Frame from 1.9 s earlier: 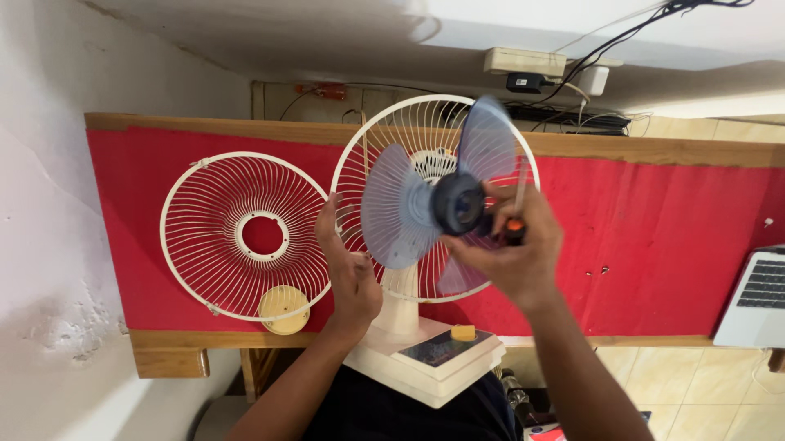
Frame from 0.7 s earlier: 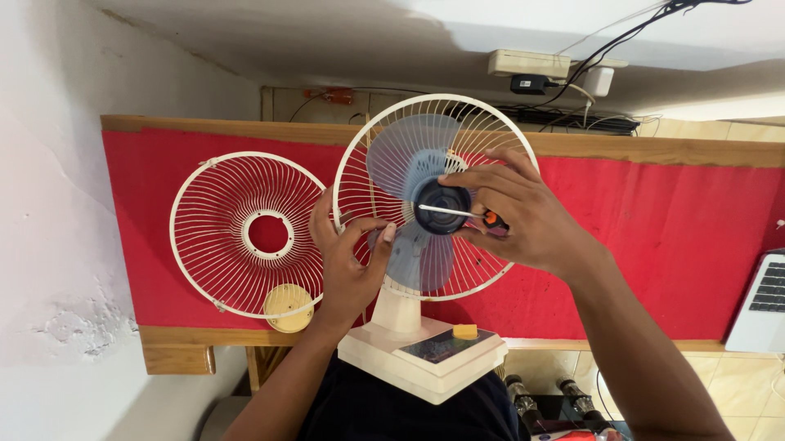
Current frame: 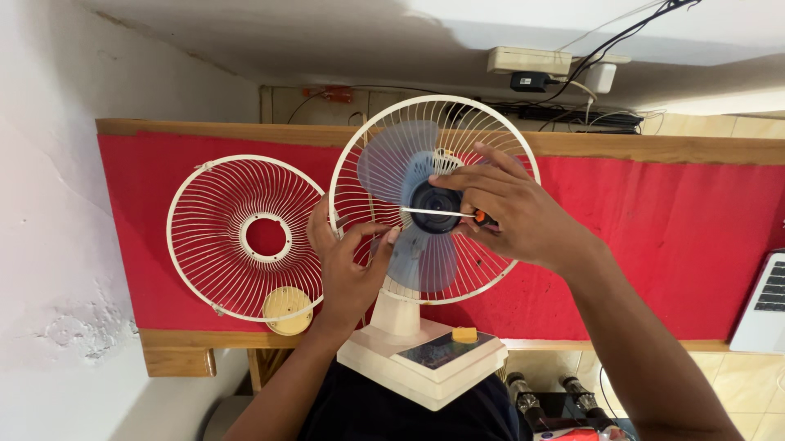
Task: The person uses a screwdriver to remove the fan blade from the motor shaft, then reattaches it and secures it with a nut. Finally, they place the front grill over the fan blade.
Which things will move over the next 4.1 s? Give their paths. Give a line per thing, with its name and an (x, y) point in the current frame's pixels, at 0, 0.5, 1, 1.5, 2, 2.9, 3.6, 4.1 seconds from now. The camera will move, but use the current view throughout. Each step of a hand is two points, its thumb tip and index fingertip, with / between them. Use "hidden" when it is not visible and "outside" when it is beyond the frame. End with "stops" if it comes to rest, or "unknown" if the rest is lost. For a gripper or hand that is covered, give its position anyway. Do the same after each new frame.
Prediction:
blue three-blade fan propeller: (435, 206) (437, 205) (438, 203) (431, 198) (458, 215) (484, 223) (466, 264) (480, 217)
black and orange screwdriver: (473, 216) (466, 213) (453, 214) (433, 212) (501, 215) (656, 203) (650, 231) (735, 180)
left hand: (397, 238)/(386, 233) (404, 243)/(389, 240) (404, 237)/(340, 210) (401, 226)/(325, 188) (359, 261)/(334, 201) (424, 223)/(440, 197) (396, 266)/(414, 232) (364, 224)/(389, 172)
right hand: (458, 229)/(458, 211) (469, 215)/(454, 199) (466, 208)/(443, 192) (462, 203)/(435, 191) (483, 239)/(498, 212) (581, 202)/(619, 193) (563, 230)/(607, 228) (624, 171)/(684, 175)

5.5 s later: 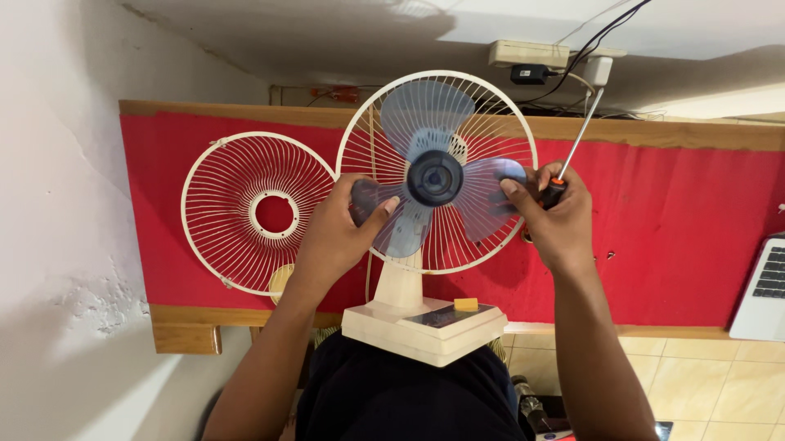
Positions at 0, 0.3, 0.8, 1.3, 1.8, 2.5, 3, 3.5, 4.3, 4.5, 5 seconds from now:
blue three-blade fan propeller: (434, 178) (445, 155) (430, 129) (437, 168) (435, 173) (435, 174) (436, 173) (434, 175) (437, 169) (437, 168) (433, 177)
black and orange screwdriver: (561, 178) (587, 145) (596, 102) (571, 158) (565, 166) (565, 172) (563, 169) (543, 172) (510, 151) (504, 144) (489, 177)
left hand: (397, 205)/(374, 188) (401, 190)/(377, 167) (370, 166)/(362, 152) (386, 193)/(374, 177) (387, 198)/(373, 184) (386, 195)/(370, 183) (386, 194)/(372, 180) (386, 198)/(368, 184) (451, 195)/(428, 148) (455, 194)/(425, 146) (449, 200)/(420, 154)
right hand: (512, 183)/(541, 188) (529, 145)/(560, 148) (530, 106)/(569, 115) (519, 164)/(545, 166) (517, 169)/(542, 175) (517, 171)/(542, 181) (516, 168)/(540, 177) (503, 173)/(529, 182) (491, 163)/(507, 157) (492, 159)/(503, 148) (461, 173)/(483, 164)

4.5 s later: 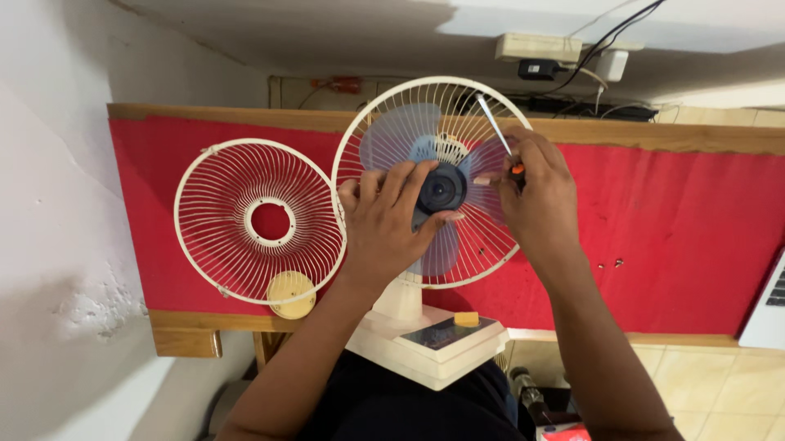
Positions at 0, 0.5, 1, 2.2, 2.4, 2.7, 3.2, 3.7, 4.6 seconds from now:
blue three-blade fan propeller: (442, 189) (437, 199) (439, 202) (706, 139) (676, 145) (663, 159) (594, 175) (632, 162) (638, 168)
black and orange screwdriver: (514, 163) (497, 202) (484, 209) (773, 196) (745, 198) (732, 210) (671, 215) (700, 208) (704, 216)
left hand: (459, 219)/(429, 166) (453, 223)/(423, 173) (440, 232)/(411, 189) (435, 217)/(430, 192) (451, 205)/(443, 196) (456, 203)/(441, 197) (451, 203)/(441, 194) stops
right hand: (501, 178)/(513, 168) (467, 196)/(491, 189) (441, 236)/(475, 203) (653, 185)/(734, 166) (637, 190)/(718, 176) (626, 199)/(701, 199) (583, 207)/(643, 208) (606, 198)/(671, 203) (607, 203)/(670, 206)

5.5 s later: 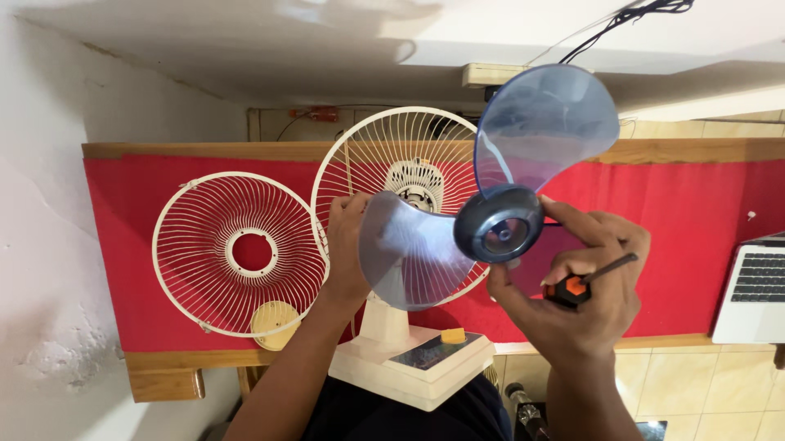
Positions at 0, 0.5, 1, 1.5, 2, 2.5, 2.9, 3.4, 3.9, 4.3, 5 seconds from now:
blue three-blade fan propeller: (498, 225) (485, 231) (664, 192) (661, 191) (552, 189) (437, 207) (428, 214) (453, 177) (429, 183) (421, 203) (421, 206)
black and orange screwdriver: (580, 283) (566, 287) (721, 283) (717, 278) (617, 239) (589, 211) (586, 205) (611, 208) (586, 213) (535, 240) (531, 245)
left hand: (406, 241)/(397, 212) (410, 228)/(400, 208) (420, 217)/(407, 211) (421, 216)/(411, 207) (381, 220)/(379, 185) (356, 203)/(367, 191) (352, 190)/(357, 170) (347, 189)/(358, 143) (348, 182)/(332, 136) (375, 187)/(366, 154) (374, 189)/(372, 168)
right hand: (500, 252)/(553, 265) (498, 260)/(556, 244) (624, 243)/(685, 245) (617, 236)/(674, 242) (530, 223)/(590, 227) (521, 210)/(561, 217) (529, 200)/(561, 213) (556, 203)/(585, 212) (517, 226)/(557, 228) (479, 246)/(514, 244) (477, 251)/(511, 253)

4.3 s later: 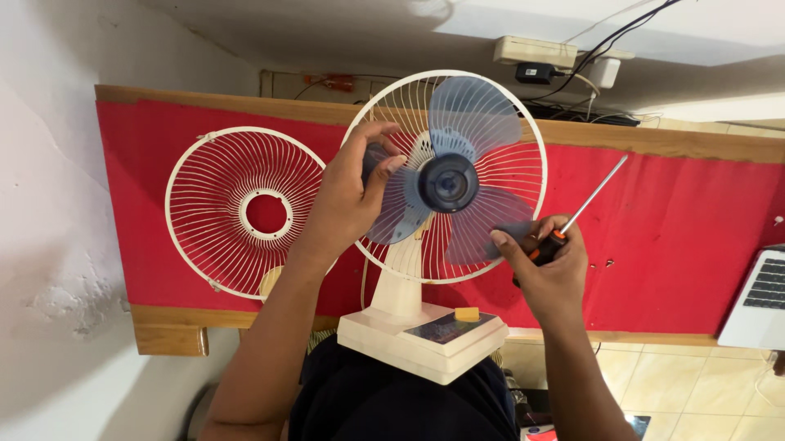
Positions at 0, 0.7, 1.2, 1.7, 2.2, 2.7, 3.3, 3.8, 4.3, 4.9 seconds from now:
blue three-blade fan propeller: (448, 184) (447, 186) (444, 187) (443, 187) (449, 185) (445, 188) (458, 193) (446, 200) (466, 175) (444, 180)
black and orange screwdriver: (562, 233) (557, 239) (553, 240) (533, 244) (513, 224) (510, 212) (654, 210) (610, 184) (595, 190) (565, 181)
left hand: (404, 161)/(397, 127) (402, 164)/(400, 143) (397, 168)/(400, 154) (451, 215)/(426, 163) (455, 209)/(461, 162) (450, 207)/(452, 163) (408, 218)/(354, 153) (375, 167)/(372, 146) (386, 169)/(364, 134) (396, 194)/(368, 161)
right hand: (502, 235)/(539, 236) (498, 240)/(533, 244) (496, 241)/(528, 245) (483, 243)/(515, 244) (490, 227)/(504, 233) (480, 218)/(498, 225) (568, 190)/(616, 192) (548, 175)/(585, 174) (553, 192)/(571, 196) (511, 192)/(545, 191)

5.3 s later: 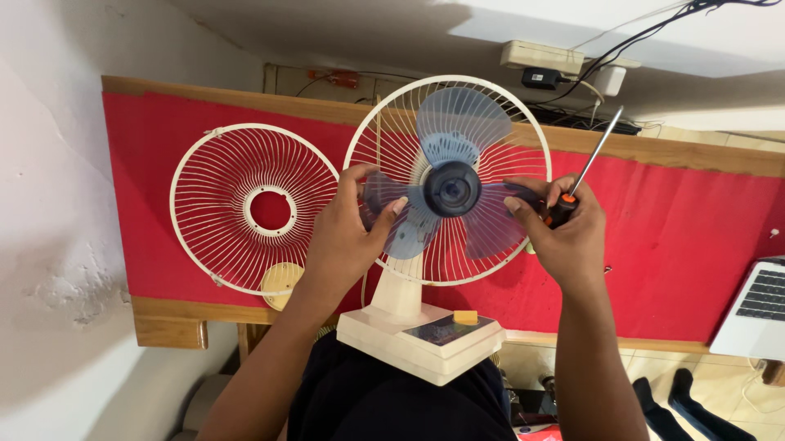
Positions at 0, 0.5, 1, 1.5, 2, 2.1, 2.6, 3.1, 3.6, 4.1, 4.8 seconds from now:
blue three-blade fan propeller: (451, 189) (447, 190) (449, 190) (447, 193) (452, 216) (452, 205) stops
black and orange screwdriver: (570, 194) (561, 187) (546, 178) (531, 170) (583, 238) (670, 262) (575, 293) (543, 334) stops
small yellow-green blade nut: (530, 249) (530, 249) (530, 249) (530, 249) (530, 249) (530, 249) (530, 249) (573, 254) (506, 179) (466, 197) (458, 201)
left hand: (404, 203)/(373, 168) (424, 213)/(389, 178) (452, 216)/(417, 183) (456, 218)/(424, 173) (438, 254)/(416, 203) (415, 260)/(393, 212) (374, 269)/(340, 220) (377, 209)/(384, 183) (378, 207)/(393, 189) (377, 212)/(391, 185) (405, 222)/(385, 183)
right hand: (514, 200)/(551, 205) (509, 195)/(542, 200) (502, 189)/(531, 196) (510, 182)/(521, 184) (554, 210)/(570, 214) (605, 234)/(619, 245) (551, 271)/(595, 267) (572, 257)/(571, 245) (529, 182)/(505, 173) (462, 209)/(462, 187) (459, 215)/(450, 199)

